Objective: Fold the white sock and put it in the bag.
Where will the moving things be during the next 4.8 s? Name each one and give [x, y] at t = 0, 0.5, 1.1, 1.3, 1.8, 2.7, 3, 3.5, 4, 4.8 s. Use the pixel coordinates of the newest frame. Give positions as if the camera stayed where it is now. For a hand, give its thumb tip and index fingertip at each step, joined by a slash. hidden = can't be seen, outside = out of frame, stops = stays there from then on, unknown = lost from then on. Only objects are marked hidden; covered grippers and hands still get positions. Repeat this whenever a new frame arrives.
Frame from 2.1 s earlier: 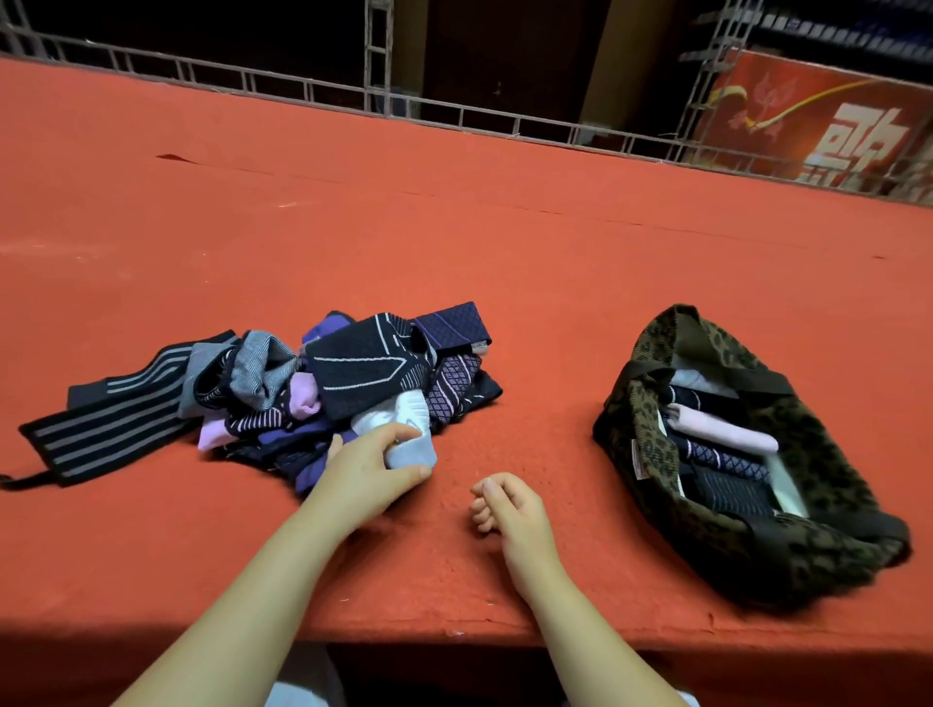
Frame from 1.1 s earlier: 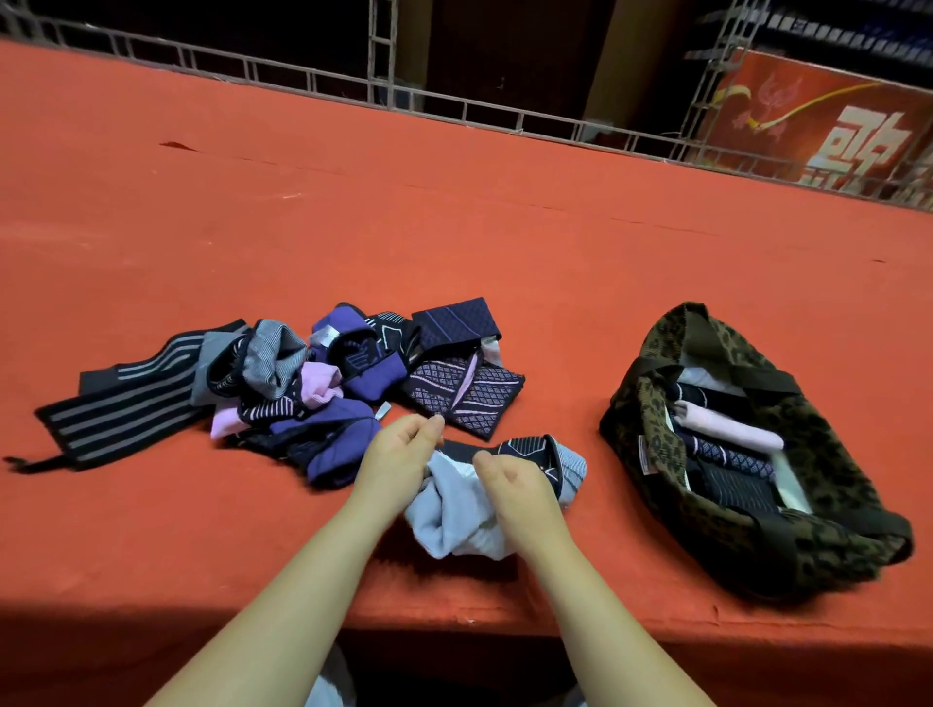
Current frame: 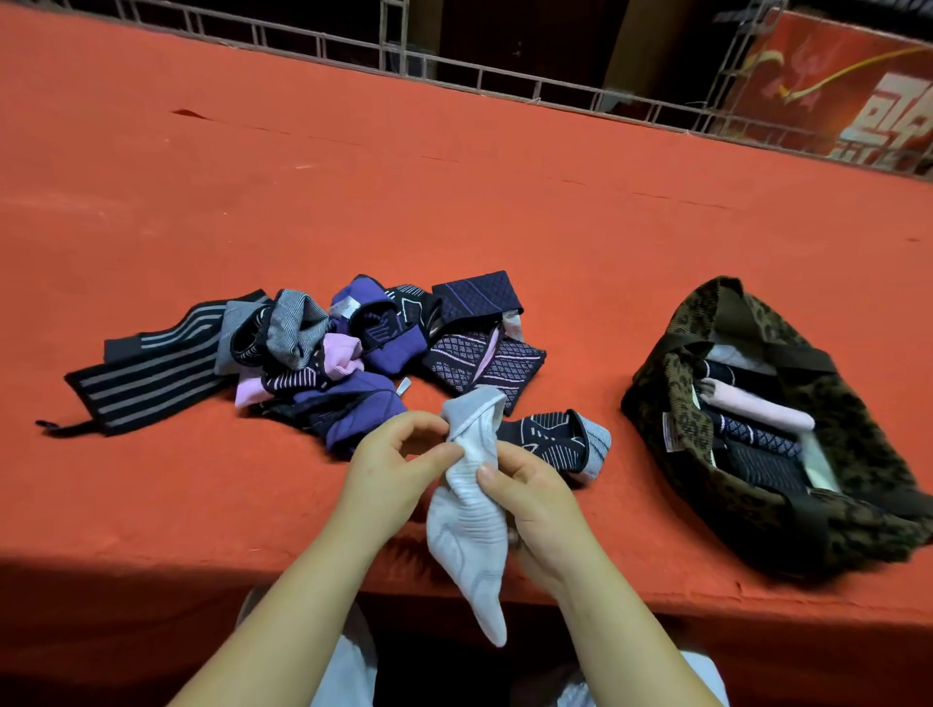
white sock with grey pattern: [469, 510] [480, 493] [499, 496] [508, 496] [497, 521] [442, 525] [442, 547] [552, 528] [521, 546] [452, 402]
left hand: [462, 449]/[455, 432] [411, 418]/[438, 422] [449, 421]/[438, 408] [453, 416]/[453, 422] [457, 413]/[477, 417] [426, 423]/[438, 440] [448, 431]/[424, 466] [531, 543]/[515, 441] [513, 520]/[533, 483] [432, 384]/[427, 311]
right hand: [475, 479]/[453, 463] [508, 473]/[491, 477] [515, 470]/[487, 457] [519, 463]/[503, 460] [485, 447]/[489, 441] [538, 455]/[495, 413] [521, 499]/[485, 516] [545, 409]/[581, 440] [663, 342]/[643, 369] [490, 398]/[499, 361]

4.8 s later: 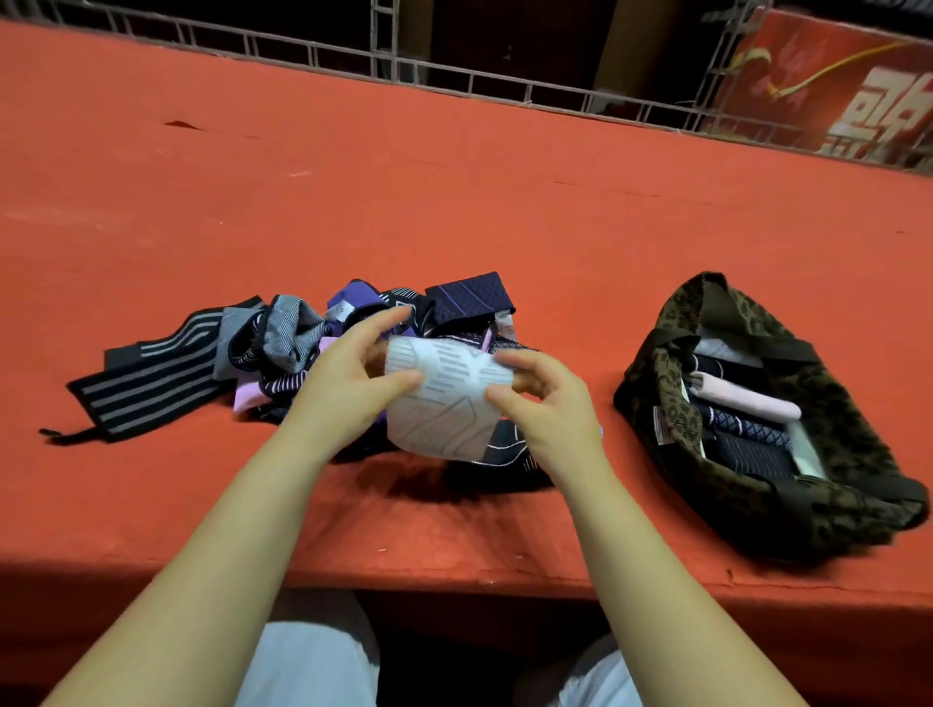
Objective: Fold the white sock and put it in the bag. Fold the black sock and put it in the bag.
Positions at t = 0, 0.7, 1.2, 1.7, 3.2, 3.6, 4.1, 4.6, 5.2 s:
white sock with grey pattern: [445, 396] [444, 514] [449, 470] [443, 532] [744, 435] [753, 453] [768, 449] stops
black sock with white lines and grey lining: [504, 455] [504, 455] [504, 455] [504, 455] [504, 455] [504, 455] [564, 441] [507, 439] [460, 489]
left hand: [425, 380]/[418, 310] [413, 570]/[417, 519] [410, 477]/[408, 454] [416, 534]/[388, 522] [726, 394]/[716, 399] [757, 466]/[727, 453] [575, 442]/[572, 436] [472, 480]/[467, 473] [457, 511]/[448, 478]
right hand: [482, 393]/[489, 356] [459, 580]/[467, 542] [463, 493]/[486, 471] [468, 549]/[491, 527] [793, 429]/[789, 407] [768, 454]/[779, 463] [657, 441]/[661, 416] [496, 499]/[508, 454] [470, 496]/[494, 492]

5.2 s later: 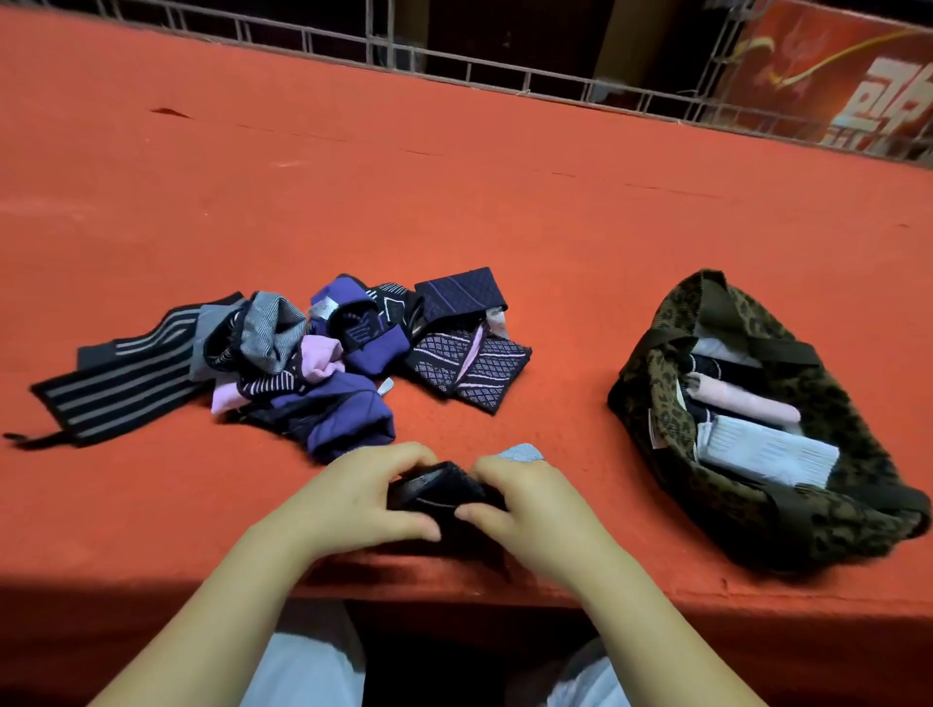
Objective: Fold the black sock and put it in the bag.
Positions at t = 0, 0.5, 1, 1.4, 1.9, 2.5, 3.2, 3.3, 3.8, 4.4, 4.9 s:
black sock with white lines and grey lining: [445, 499] [506, 439] [492, 369] [471, 514] [469, 510] [454, 525] [461, 527] [472, 528] [467, 547] [462, 536] [476, 543]
left hand: [440, 524]/[431, 488] [469, 412]/[459, 404] [462, 388]/[449, 373] [443, 511]/[437, 509] [463, 449]/[432, 447] [483, 438]/[474, 483] [432, 403]/[418, 416] [448, 403]/[429, 420] [483, 470]/[489, 461] [443, 405]/[429, 443] [474, 428]/[458, 458]
right hand: [454, 508]/[479, 503] [515, 423]/[512, 400] [517, 396]/[522, 380] [499, 528]/[491, 512] [499, 501]/[518, 487] [476, 507]/[486, 491] [488, 520]/[491, 512] [496, 514]/[491, 501] [486, 521]/[462, 500] [502, 535]/[476, 507] [508, 538]/[490, 517]

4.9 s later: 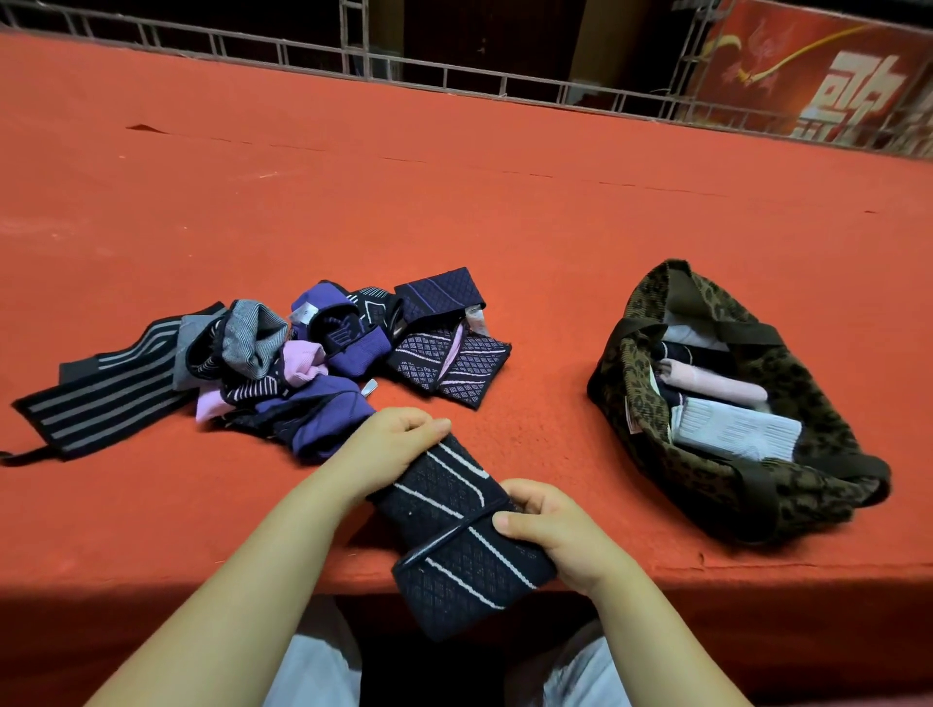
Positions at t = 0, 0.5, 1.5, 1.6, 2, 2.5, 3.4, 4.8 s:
black sock with white lines and grey lining: [458, 531] [490, 491] [498, 474] [497, 473] [497, 471] [482, 513] [475, 514] [745, 395]
left hand: [452, 421]/[437, 451] [460, 501]/[460, 481] [476, 475]/[437, 413] [480, 501]/[448, 420] [480, 505]/[480, 474] [464, 541]/[451, 536] [458, 483]/[425, 487] [721, 381]/[686, 342]
right hand: [487, 523]/[471, 505] [515, 486]/[532, 459] [528, 465]/[574, 411] [528, 464]/[577, 413] [502, 489]/[510, 452] [503, 548]/[511, 540] [497, 479]/[511, 470] [771, 396]/[770, 399]

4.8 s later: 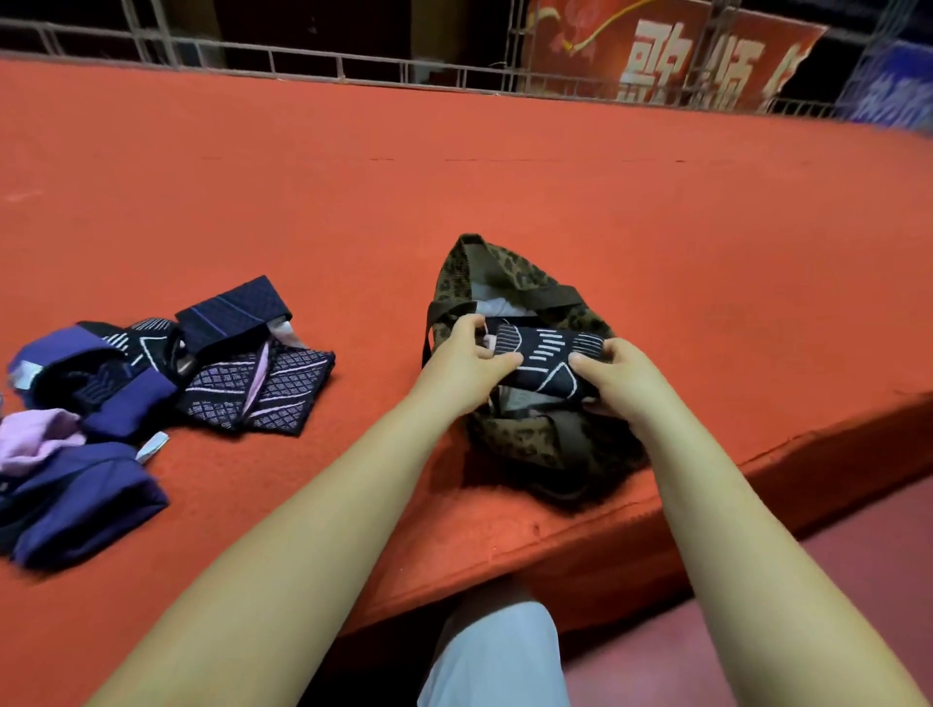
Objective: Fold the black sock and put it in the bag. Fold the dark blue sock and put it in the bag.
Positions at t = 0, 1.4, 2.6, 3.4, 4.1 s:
black sock with white lines and grey lining: [544, 360] [539, 384] stops
dark blue sock with purple lining: [80, 500] [80, 500] [217, 556] [224, 550] [218, 514]
left hand: [520, 351]/[490, 316] [230, 510]/[238, 503] [145, 548]/[154, 552] [146, 504]/[151, 502] [177, 539]/[188, 536]
right hand: [570, 354]/[570, 357] [319, 433]/[335, 388] [270, 503]/[283, 520] [251, 482]/[275, 461] [242, 464]/[259, 513]

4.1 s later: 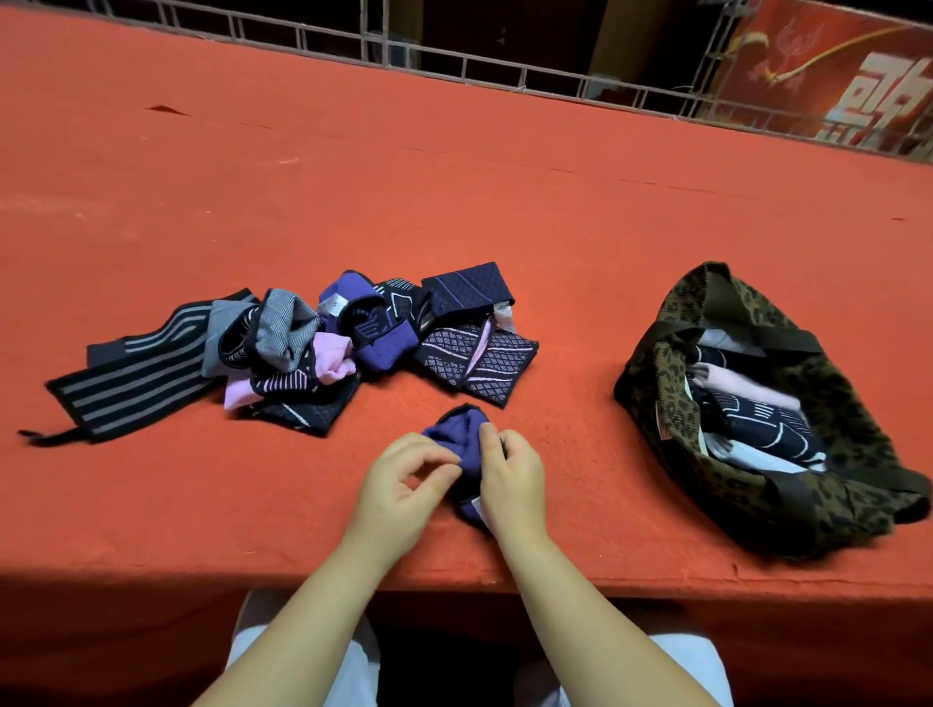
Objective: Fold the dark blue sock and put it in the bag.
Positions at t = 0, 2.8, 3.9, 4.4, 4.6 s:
dark blue sock with purple lining: [461, 455] [479, 460] [493, 469] [461, 485] [448, 504]
left hand: [458, 464]/[463, 464] [428, 422]/[433, 425] [485, 497]/[461, 482] [437, 418]/[415, 439] [458, 437]/[420, 444]
right hand: [485, 420]/[493, 464] [518, 434]/[502, 446] [488, 458]/[481, 451] [514, 439]/[523, 445] [458, 469]/[463, 486]

